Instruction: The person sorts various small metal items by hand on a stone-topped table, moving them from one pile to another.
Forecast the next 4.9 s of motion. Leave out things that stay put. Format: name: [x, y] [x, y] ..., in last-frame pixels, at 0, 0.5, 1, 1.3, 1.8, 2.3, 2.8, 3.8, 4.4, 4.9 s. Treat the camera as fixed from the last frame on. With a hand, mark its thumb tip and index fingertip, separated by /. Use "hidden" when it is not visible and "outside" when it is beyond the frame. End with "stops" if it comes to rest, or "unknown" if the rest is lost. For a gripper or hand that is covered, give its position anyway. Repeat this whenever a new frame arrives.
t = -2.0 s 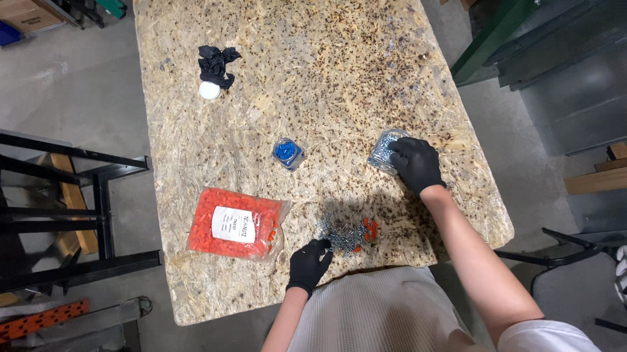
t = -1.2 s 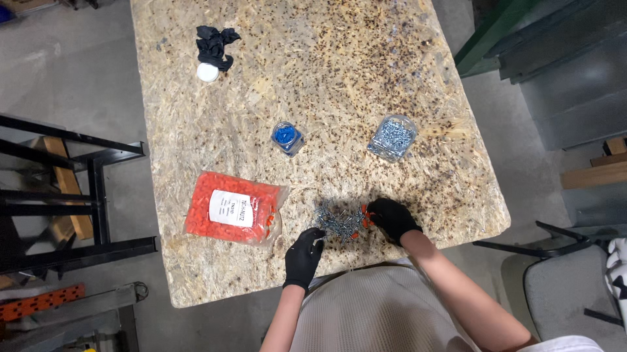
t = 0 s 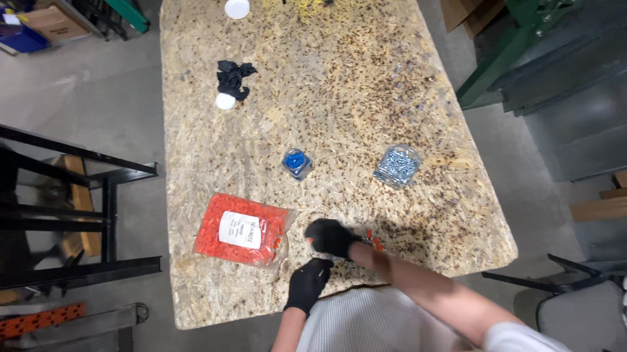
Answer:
orange wire nut: hidden hidden hidden hidden [370, 233] [370, 233] [371, 235] [336, 253] [275, 243] hidden
small silver screws: hidden hidden [345, 254] [338, 255] [397, 170] hidden hidden hidden hidden hidden
left hand: [327, 270]/[330, 263] [329, 273]/[327, 263] [330, 263]/[331, 259] [330, 256]/[329, 252] [335, 265]/[333, 251] [330, 260]/[332, 252] [333, 260]/[335, 253] [339, 257]/[335, 245] [276, 249]/[271, 245] [276, 252]/[278, 253]
right hand: [314, 243]/[309, 240] [303, 245]/[298, 240] [359, 255]/[353, 246] [339, 259]/[335, 250] [392, 168]/[391, 173] [391, 185]/[391, 188] [372, 238]/[370, 231] [338, 254]/[333, 250] [357, 236]/[356, 236] [352, 244]/[347, 234]

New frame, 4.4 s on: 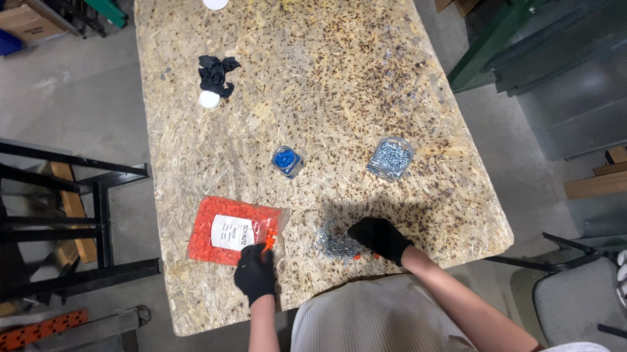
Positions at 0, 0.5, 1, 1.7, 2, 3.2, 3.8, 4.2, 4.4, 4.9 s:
orange wire nut: [367, 245] [367, 245] [367, 245] [367, 245] [367, 245] [355, 250] [281, 258] [270, 250] hidden hidden
left hand: [269, 250]/[264, 246] [270, 253]/[272, 253] [280, 249]/[280, 248] [321, 258]/[323, 256] [323, 260]/[328, 255] [329, 276]/[329, 264] [286, 257]/[283, 251] [268, 257]/[269, 244] [272, 257]/[275, 247] [316, 268]/[321, 259]
right hand: [350, 234]/[350, 234] [347, 240]/[341, 230] [350, 235]/[345, 230] [391, 170]/[386, 171] [391, 171]/[387, 168] [358, 255]/[349, 241] [354, 238]/[345, 234] [361, 229]/[353, 226] [352, 245]/[344, 236] [353, 243]/[337, 238]

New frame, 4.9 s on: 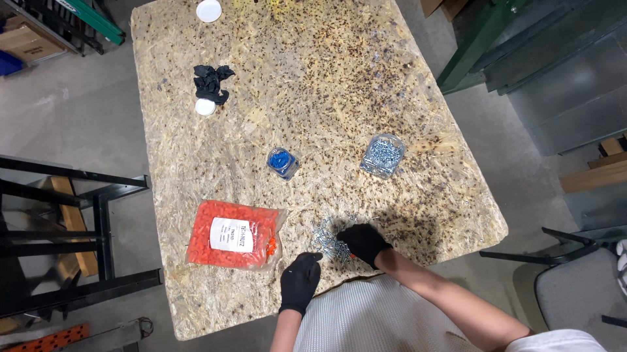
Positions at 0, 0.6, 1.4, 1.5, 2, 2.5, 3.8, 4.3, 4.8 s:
orange wire nut: [353, 256] [353, 256] [353, 256] [353, 256] hidden hidden hidden hidden [329, 252]
left hand: [316, 263]/[321, 255] [322, 266]/[326, 258] [324, 266]/[329, 259] [324, 266]/[329, 260] [332, 258]/[332, 246] [330, 258]/[325, 246] [328, 259]/[328, 247] [328, 259]/[327, 246] [327, 260]/[322, 245]
right hand: [352, 240]/[336, 236] [385, 156]/[379, 148] [376, 222]/[369, 215] [375, 218]/[369, 216] [345, 241]/[337, 232] [337, 251]/[330, 244] [348, 255]/[338, 253] [332, 242]/[351, 256] [333, 252]/[326, 231]

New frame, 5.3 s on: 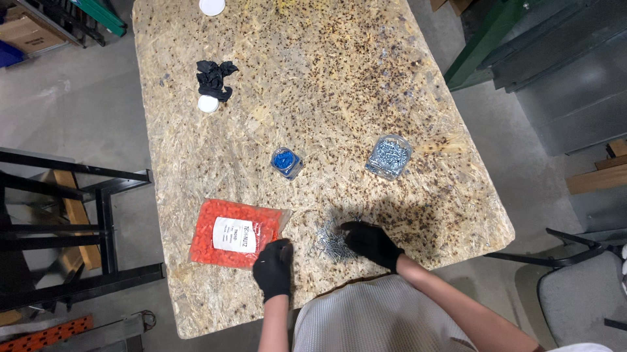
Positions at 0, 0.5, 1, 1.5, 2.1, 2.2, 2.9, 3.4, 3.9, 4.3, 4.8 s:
orange wire nut: [302, 248] [273, 243] hidden hidden hidden hidden hidden hidden hidden hidden hidden
orange wire nut: [377, 246] [377, 246] [377, 246] [377, 246] [377, 246] [377, 246] [377, 246] hidden hidden hidden [275, 250]
left hand: [287, 245]/[287, 243] [269, 251]/[271, 250] [328, 253]/[331, 248] [331, 254]/[332, 247] [331, 245]/[324, 242] [331, 245]/[324, 242] [333, 244]/[329, 241] [328, 244]/[330, 238] [346, 254]/[338, 249] [329, 251]/[329, 245] [276, 251]/[273, 245]
right hand: [346, 243]/[340, 228] [369, 227]/[362, 216] [374, 250]/[366, 238] [348, 244]/[346, 235] [346, 236]/[342, 227] [351, 232]/[346, 223] [383, 176]/[386, 169] [363, 241]/[360, 232] [349, 250]/[347, 245] [349, 254]/[347, 251] [370, 248]/[369, 244]

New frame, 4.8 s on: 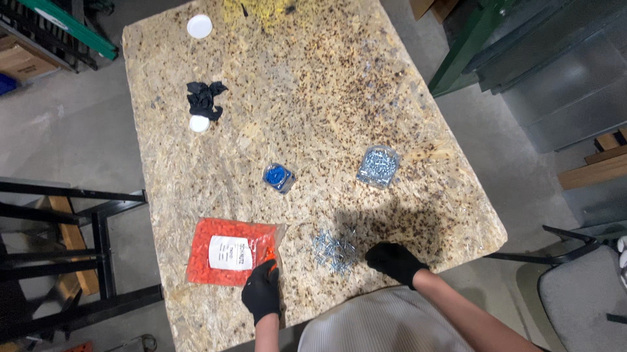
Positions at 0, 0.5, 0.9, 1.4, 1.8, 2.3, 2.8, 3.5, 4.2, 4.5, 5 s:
orange wire nut: [372, 270] [372, 270] [372, 270] [372, 270] [372, 270] [372, 270] [372, 270] [372, 270] [353, 235] hidden hidden
left hand: [274, 269]/[271, 262] [280, 277]/[282, 271] [325, 295]/[328, 289] [335, 298]/[340, 293] [344, 305]/[350, 298] unknown
right hand: [367, 260]/[366, 256] [349, 266]/[342, 258] [377, 266]/[374, 250] [375, 250]/[366, 244] [374, 253]/[363, 245] [352, 253]/[345, 245] [351, 243]/[337, 239] [378, 170]/[372, 166] [355, 232]/[352, 229] [281, 262]/[283, 261] [284, 261]/[281, 257]

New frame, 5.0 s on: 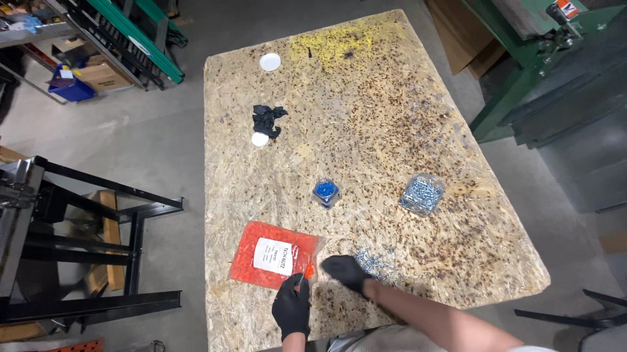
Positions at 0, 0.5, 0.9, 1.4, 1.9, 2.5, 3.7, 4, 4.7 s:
left hand: [304, 280]/[302, 276] [316, 284]/[313, 277] [363, 286]/[363, 278] [375, 290]/[368, 279] [371, 285]/[371, 282] [375, 276]/[376, 273] [375, 283]/[371, 279] [373, 284]/[370, 279] [367, 293]/[374, 282]
right hand: [325, 270]/[322, 266] [388, 262]/[382, 249] [389, 258]/[382, 259] [410, 218]/[400, 210] [409, 208]/[413, 215] [391, 274]/[388, 278] [382, 278]/[378, 271] [385, 275]/[386, 276] [426, 200]/[423, 195]

